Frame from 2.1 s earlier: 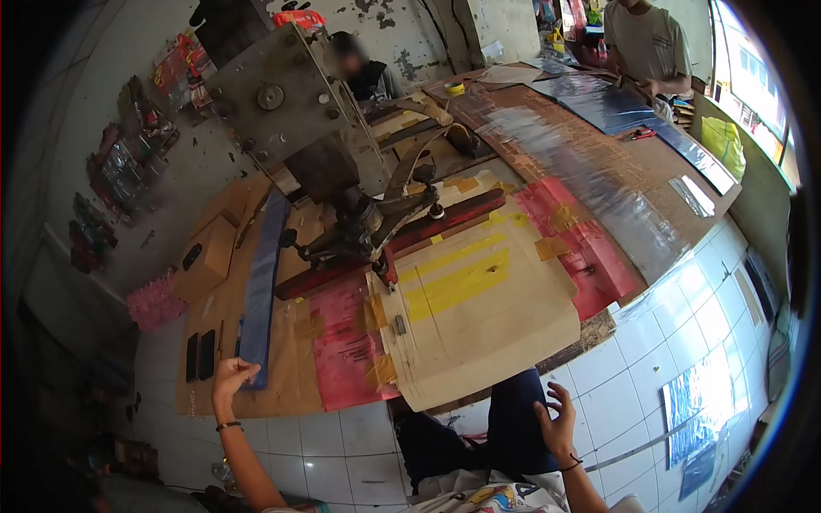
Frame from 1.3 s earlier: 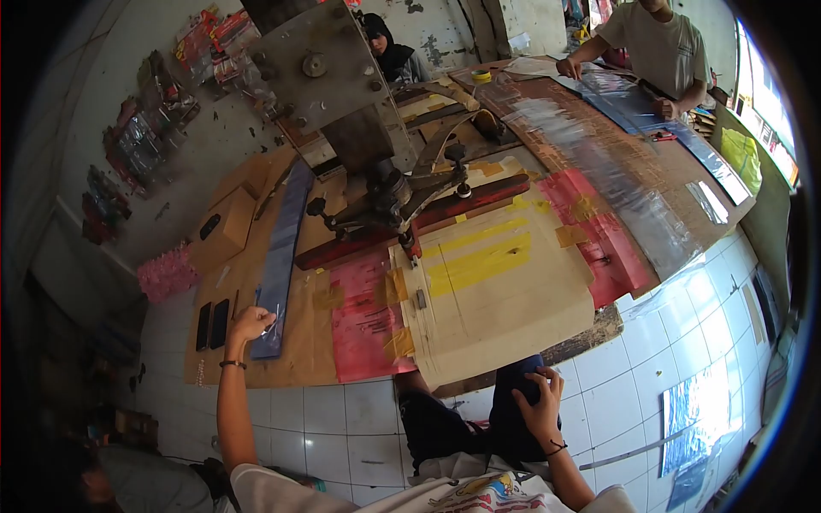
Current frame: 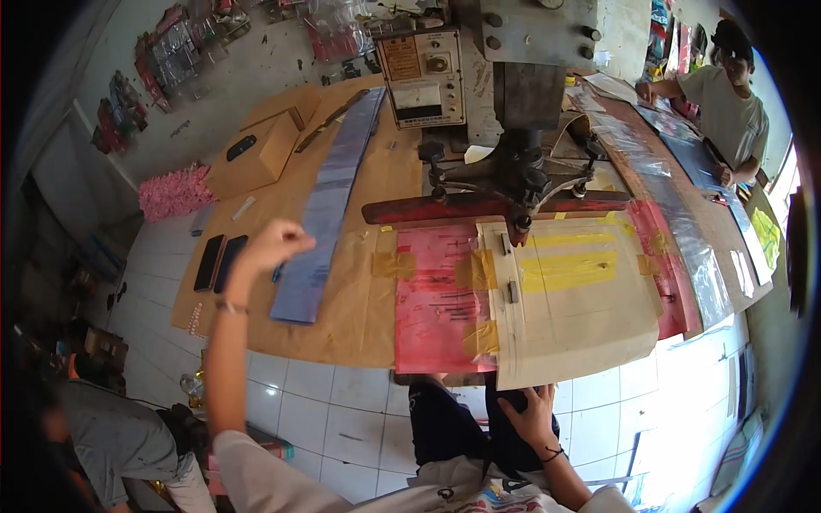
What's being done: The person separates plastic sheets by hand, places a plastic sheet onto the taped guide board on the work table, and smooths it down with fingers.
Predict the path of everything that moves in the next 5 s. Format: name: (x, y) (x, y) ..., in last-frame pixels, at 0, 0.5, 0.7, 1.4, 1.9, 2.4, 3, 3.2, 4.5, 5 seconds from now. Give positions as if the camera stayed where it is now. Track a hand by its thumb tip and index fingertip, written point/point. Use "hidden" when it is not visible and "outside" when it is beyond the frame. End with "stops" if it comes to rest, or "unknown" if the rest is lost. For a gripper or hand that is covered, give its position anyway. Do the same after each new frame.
long clear plastic sheet: (327, 180) (277, 133) (262, 116) (316, 208) (307, 165) (281, 181) (355, 210) (355, 205) (430, 281) (486, 310)
left hand: (308, 246)/(298, 248) (210, 91)/(210, 90) (178, 68)/(179, 69) (328, 260)/(323, 254) (339, 198)/(331, 179) (355, 187)/(341, 171) (365, 154)/(351, 146) (366, 153)/(355, 144) (364, 126)/(352, 113) (359, 134)/(345, 129)
right hand: (500, 403)/(513, 388) (489, 401)/(499, 388) (478, 414)/(486, 397) (319, 158)/(316, 185) (308, 152)/(302, 151) (284, 170)/(278, 177) (340, 241)/(342, 234) (341, 242)/(341, 232) (658, 319)/(659, 314) (677, 334)/(678, 344)

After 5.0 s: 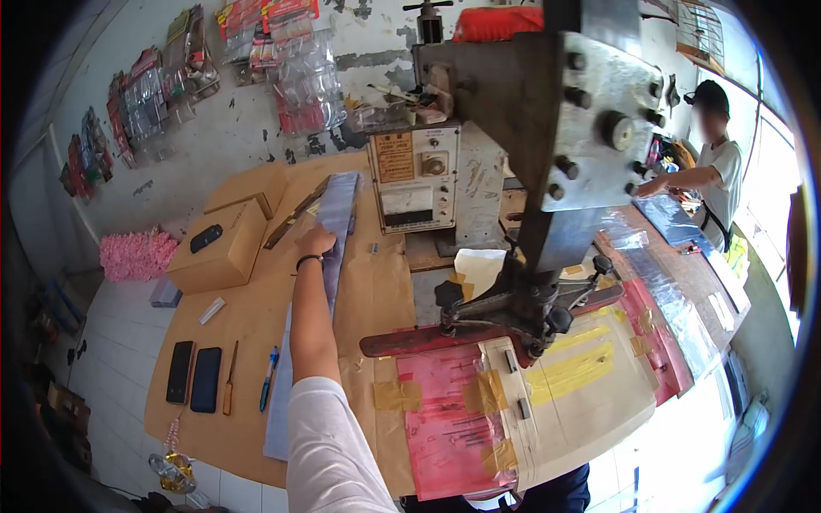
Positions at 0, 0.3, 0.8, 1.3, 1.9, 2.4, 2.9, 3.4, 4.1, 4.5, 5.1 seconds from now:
long clear plastic sheet: (494, 425) (545, 445) (636, 468) (626, 466) (617, 479) (604, 483) (599, 487) (604, 492) (615, 474) (634, 487) (682, 462)
left hand: (335, 232)/(319, 224) (306, 238)/(297, 232) outside/(591, 501) (617, 498)/(621, 485) (614, 480)/(614, 486) (598, 487)/(598, 491) (587, 489)/(592, 496) (590, 488)/(586, 505) (569, 486)/(561, 503) (549, 507)/(539, 508) (685, 486)/(691, 470)
right hand: (673, 399)/(674, 406) (696, 405)/(692, 417) (645, 464)/(637, 466) (638, 456)/(631, 474) (630, 464)/(623, 481) (614, 476)/(606, 482) (614, 477)/(604, 484) (621, 476)/(615, 483) (660, 464)/(660, 457) (726, 456)/(737, 446) (720, 448)/(716, 443)

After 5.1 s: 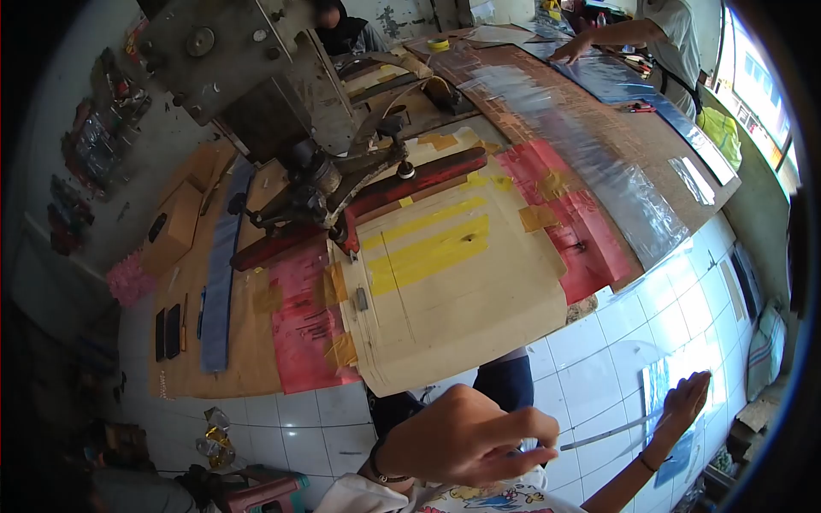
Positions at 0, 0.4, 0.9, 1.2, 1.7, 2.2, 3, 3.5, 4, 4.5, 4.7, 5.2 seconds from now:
long clear plastic sheet: (616, 398) (595, 403) (567, 386) (515, 417) (486, 468) outside (420, 497) (490, 420) (468, 422) (495, 423) (526, 401) (438, 400)
left hand: (547, 463)/(547, 439) (560, 474)/(558, 455) (540, 457)/(562, 369) (497, 463)/(506, 459) (440, 483)/(449, 493) outside (318, 489)/(325, 463) (452, 328)/(437, 287) (443, 304)/(426, 254) (433, 304)/(395, 240) stops
right hand: (704, 378)/(699, 367) (654, 368)/(629, 389) (621, 380)/(607, 372) (560, 397)/(553, 388) (473, 444)/(480, 437) (472, 466)/(471, 469) (478, 500)/(474, 492) (501, 362)/(496, 372) (471, 437)/(471, 431) (519, 432)/(521, 427) (714, 406)/(718, 385) (461, 404)/(463, 402)

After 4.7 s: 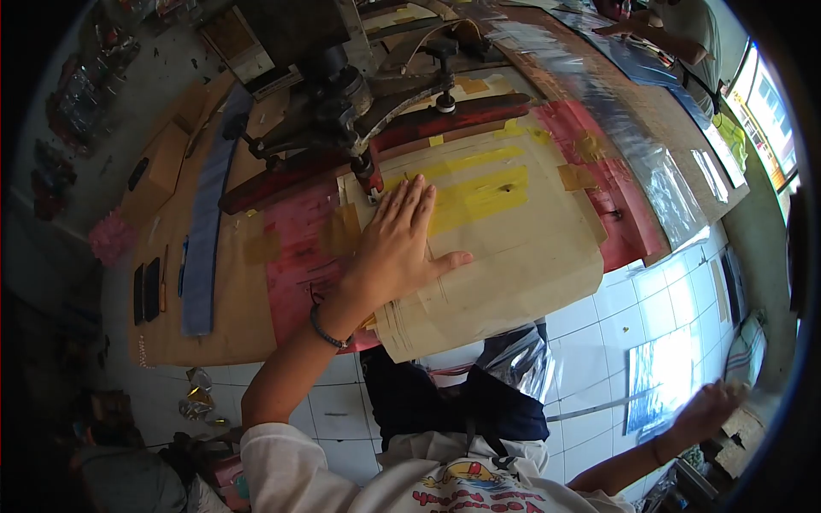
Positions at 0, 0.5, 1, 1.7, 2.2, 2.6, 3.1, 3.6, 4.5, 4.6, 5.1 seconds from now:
long clear plastic sheet: (545, 372) (491, 375) (465, 300) (484, 258) (485, 253) (472, 255) (455, 275) (456, 273) (454, 257) (457, 254) (459, 253)
left hand: (465, 260)/(425, 183) (461, 258)/(424, 186) (454, 249)/(423, 184) (449, 234)/(422, 183) (447, 245)/(429, 187) (560, 391)/(566, 363) (448, 321)/(444, 310) (493, 438)/(486, 438) (458, 266)/(449, 240) (453, 258)/(444, 231) (472, 285)/(443, 235)
right hand: (724, 394)/(729, 375) (521, 380)/(521, 377) (486, 267)/(501, 204) (453, 240)/(445, 201) (460, 223)/(445, 200) (462, 226)/(446, 206) (463, 234)/(447, 210) (462, 235)/(445, 212) (472, 239)/(455, 226) (478, 248)/(457, 230) (474, 238)/(458, 215)

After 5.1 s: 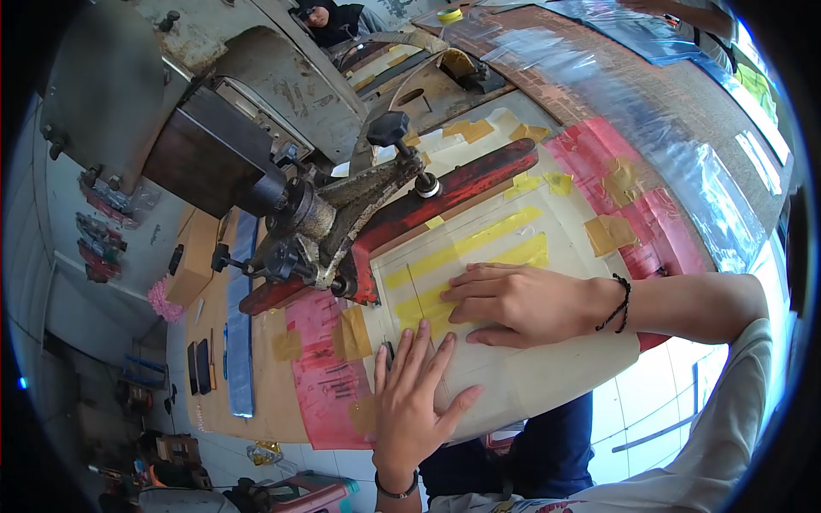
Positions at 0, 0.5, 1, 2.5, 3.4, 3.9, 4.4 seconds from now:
long clear plastic sheet: (464, 359) (457, 351) (455, 352) (447, 375) (462, 361) (451, 359) (450, 360)
left hand: (482, 389)/(449, 337) (487, 392)/(448, 340) (484, 388)/(449, 337) (429, 406)/(446, 376) (445, 401)/(431, 366) (441, 416)/(428, 368) (415, 397)/(413, 367)
right hand: (478, 344)/(461, 318) (481, 357)/(454, 317) (470, 347)/(448, 312) (475, 346)/(456, 322) (469, 322)/(448, 301) (468, 315)/(443, 295) (466, 309)/(437, 289)

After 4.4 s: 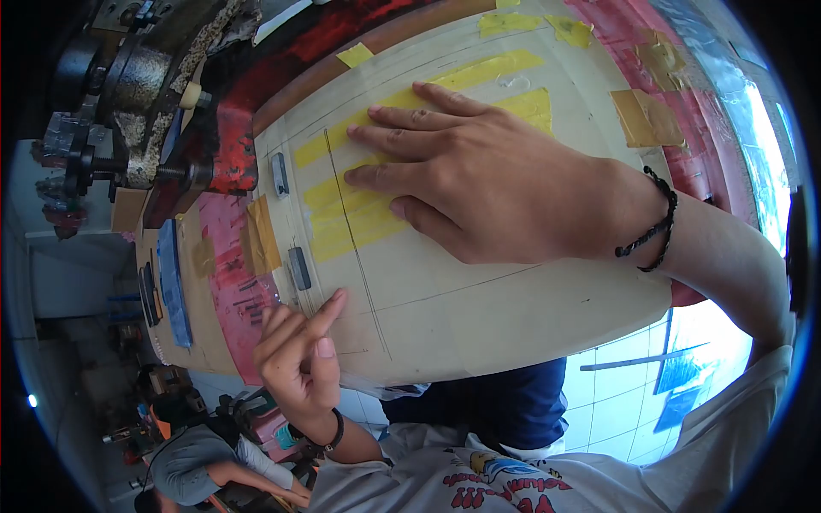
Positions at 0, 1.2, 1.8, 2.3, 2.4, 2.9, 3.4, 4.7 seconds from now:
long clear plastic sheet: (385, 282) (371, 279) (376, 278) (382, 274) (381, 275) (369, 273) (369, 273) (380, 291)
left hand: (335, 337)/(334, 288) (310, 336)/(314, 291) (310, 335)/(318, 294) (308, 330)/(315, 289) (310, 330)/(315, 290) (315, 333)/(317, 292) (316, 335)/(317, 290) (386, 383)/(348, 350)
right hand: (410, 200)/(364, 166) (410, 229)/(378, 181) (411, 227)/(387, 182) (413, 209)/(397, 178) (413, 209)/(397, 177) (414, 213)/(380, 176) (408, 209)/(381, 176) (399, 287)/(399, 250)

